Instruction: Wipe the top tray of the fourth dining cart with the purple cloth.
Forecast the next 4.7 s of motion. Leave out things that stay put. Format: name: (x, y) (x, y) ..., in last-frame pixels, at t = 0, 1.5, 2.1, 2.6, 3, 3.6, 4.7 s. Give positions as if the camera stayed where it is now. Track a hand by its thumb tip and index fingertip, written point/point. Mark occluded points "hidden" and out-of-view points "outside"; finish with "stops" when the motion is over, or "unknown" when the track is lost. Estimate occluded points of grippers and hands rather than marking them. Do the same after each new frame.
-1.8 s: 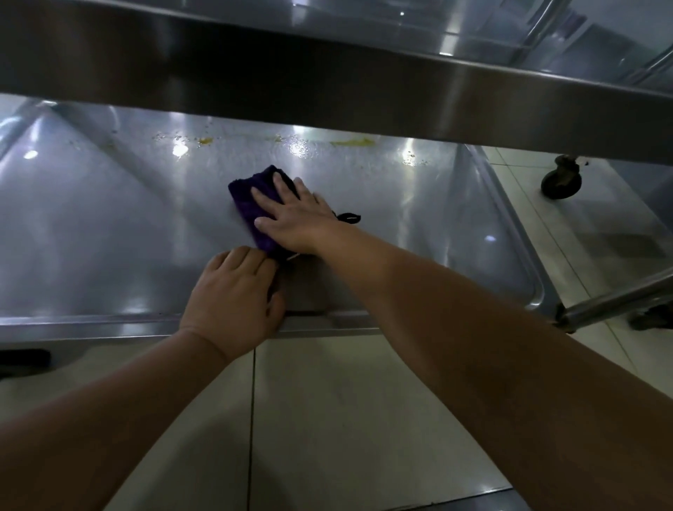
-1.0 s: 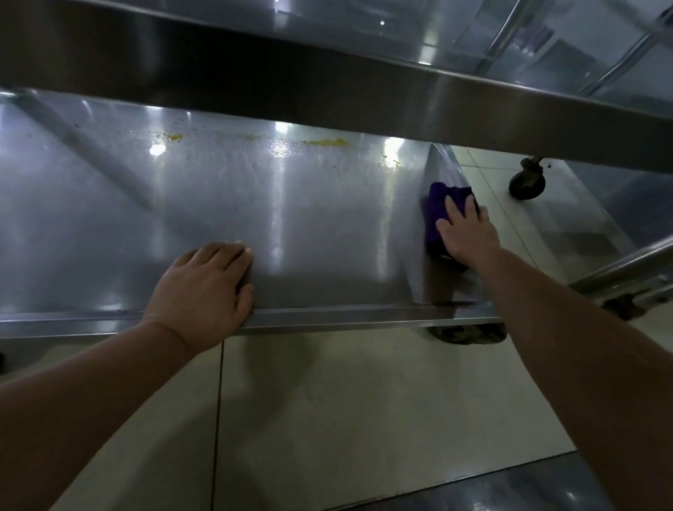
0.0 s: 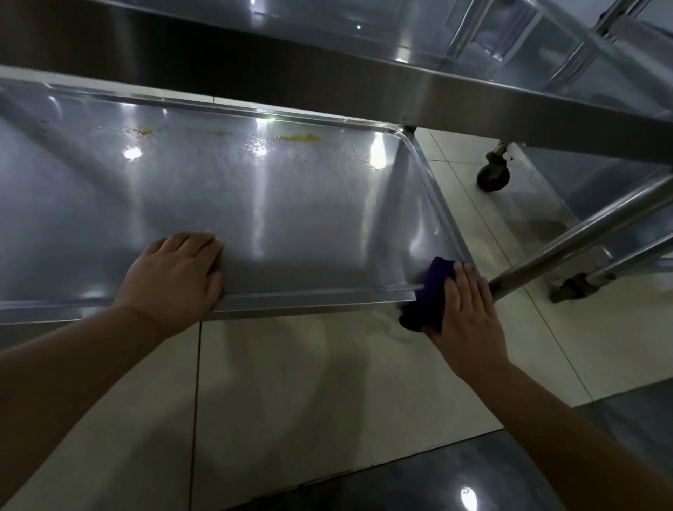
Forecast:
purple cloth: (434, 297) (55, 300) outside outside (72, 306) (105, 285) outside
left hand: (218, 270)/(207, 253) outside outside outside outside outside outside
right hand: (424, 332)/(451, 279) (71, 350)/(54, 282) outside outside (93, 351)/(56, 281) (86, 291)/(121, 228) outside

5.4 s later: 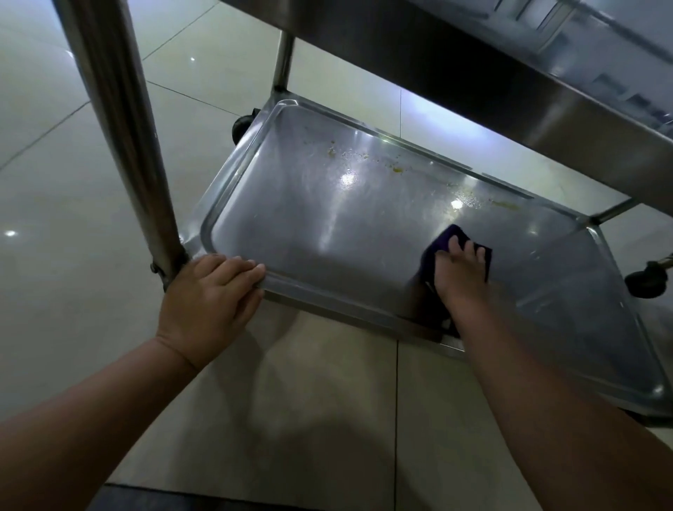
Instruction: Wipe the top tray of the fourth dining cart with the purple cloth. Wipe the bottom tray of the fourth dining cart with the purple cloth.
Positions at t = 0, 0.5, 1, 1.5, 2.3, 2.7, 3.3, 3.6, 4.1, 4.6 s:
purple cloth: (452, 261) (252, 191) (349, 192) (459, 224) (404, 265) (213, 259) hidden hidden hidden hidden
left hand: (261, 280)/(260, 267) (258, 283)/(258, 269) (274, 277)/(254, 275) (274, 273)/(255, 272) (294, 288)/(266, 296) (104, 256)/(118, 271) unknown
right hand: (440, 256)/(450, 239) (231, 199)/(240, 163) (332, 198)/(345, 169) (441, 225)/(458, 203) (399, 279)/(396, 240) (213, 278)/(198, 224) unknown

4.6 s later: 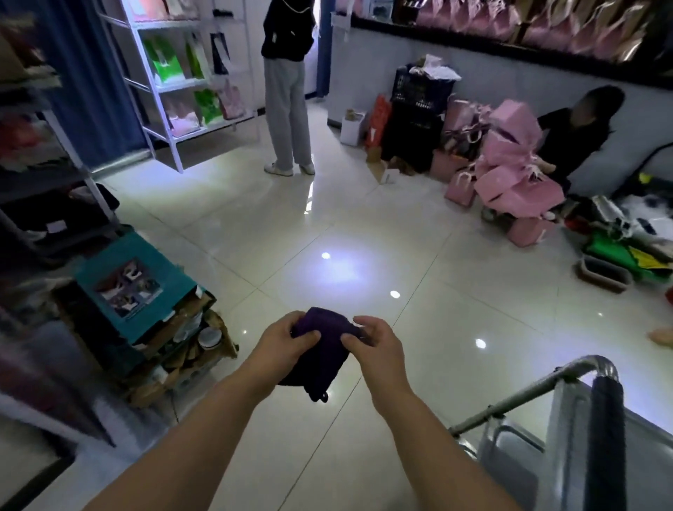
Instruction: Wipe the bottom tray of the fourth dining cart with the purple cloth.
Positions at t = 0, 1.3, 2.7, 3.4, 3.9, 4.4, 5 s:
purple cloth: (319, 351) (548, 211) outside outside outside outside outside
left hand: (319, 330)/(321, 321) (543, 207)/(552, 207) outside outside outside outside outside
right hand: (344, 338)/(352, 320) (550, 208)/(559, 210) outside outside outside outside outside

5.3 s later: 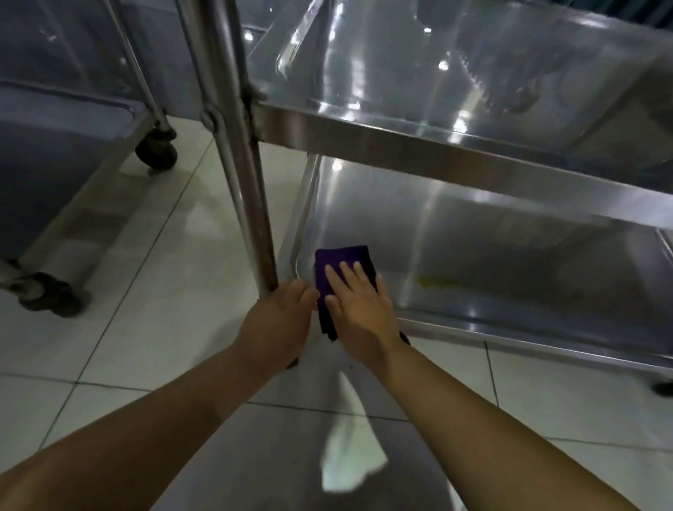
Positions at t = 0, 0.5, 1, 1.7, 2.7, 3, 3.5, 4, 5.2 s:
purple cloth: (343, 284) (342, 223) (327, 228) (391, 242) (361, 281) (457, 296) (439, 309) (388, 304) (438, 261)
left hand: (304, 312)/(313, 308) (292, 327)/(302, 311) (288, 331)/(302, 302) (296, 324)/(307, 298) (302, 326)/(315, 300) (307, 327)/(317, 301) (310, 329)/(321, 302) (328, 318)/(338, 314) (433, 333)/(423, 323)
right hand: (330, 290)/(327, 263) (326, 231)/(327, 203) (313, 240)/(306, 214) (386, 248)/(377, 225) (355, 296)/(345, 275) (449, 304)/(443, 284) (416, 312)/(412, 302) (378, 318)/(368, 292) (430, 273)/(413, 251)

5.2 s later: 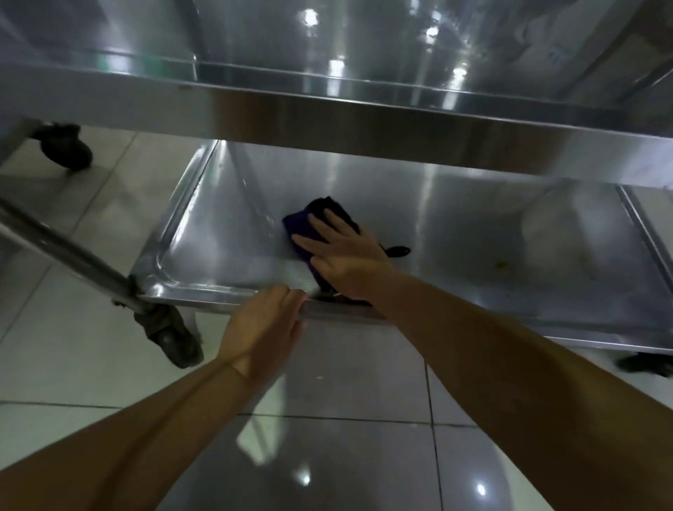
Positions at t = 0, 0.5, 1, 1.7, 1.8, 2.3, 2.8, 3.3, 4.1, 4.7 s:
purple cloth: (324, 238) (479, 228) (323, 204) (381, 248) (425, 245) (435, 262) (424, 303) (585, 325) (547, 321) (508, 302)
left hand: (299, 322)/(297, 311) (303, 318)/(301, 317) (288, 321)/(302, 312) (297, 318)/(298, 322) (307, 316)/(297, 324) (310, 325)/(299, 328) (361, 317)/(372, 303) (416, 294)/(410, 268) (394, 294)/(393, 265) (429, 292)/(433, 257)
right hand: (312, 253)/(295, 229) (463, 231)/(477, 201) (310, 212)/(306, 180) (380, 265)/(362, 235) (422, 258)/(413, 228) (421, 273)/(417, 236) (422, 320)/(403, 290) (582, 334)/(566, 309) (542, 340)/(531, 322) (491, 317)/(477, 294)

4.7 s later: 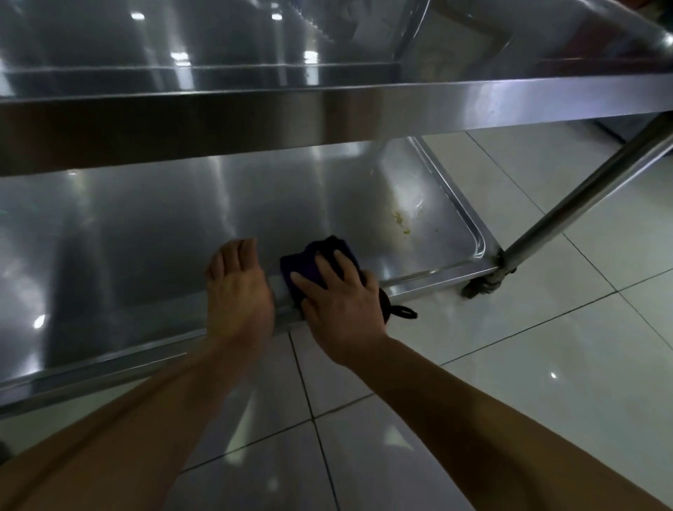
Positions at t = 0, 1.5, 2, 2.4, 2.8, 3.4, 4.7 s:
purple cloth: (324, 276) (386, 185) (439, 206) (345, 245) (403, 270) (416, 273) (396, 183)
left hand: (254, 290)/(246, 253) (320, 322)/(300, 274) (317, 323)/(300, 279) (315, 326)/(284, 251) (312, 327)/(276, 261) (312, 329)/(281, 268) (309, 323)/(309, 280)
right hand: (305, 297)/(299, 277) (369, 191)/(368, 166) (414, 211)/(423, 185) (323, 262)/(318, 225) (396, 296)/(386, 276) (402, 284)/(397, 270) (392, 176)/(390, 160)

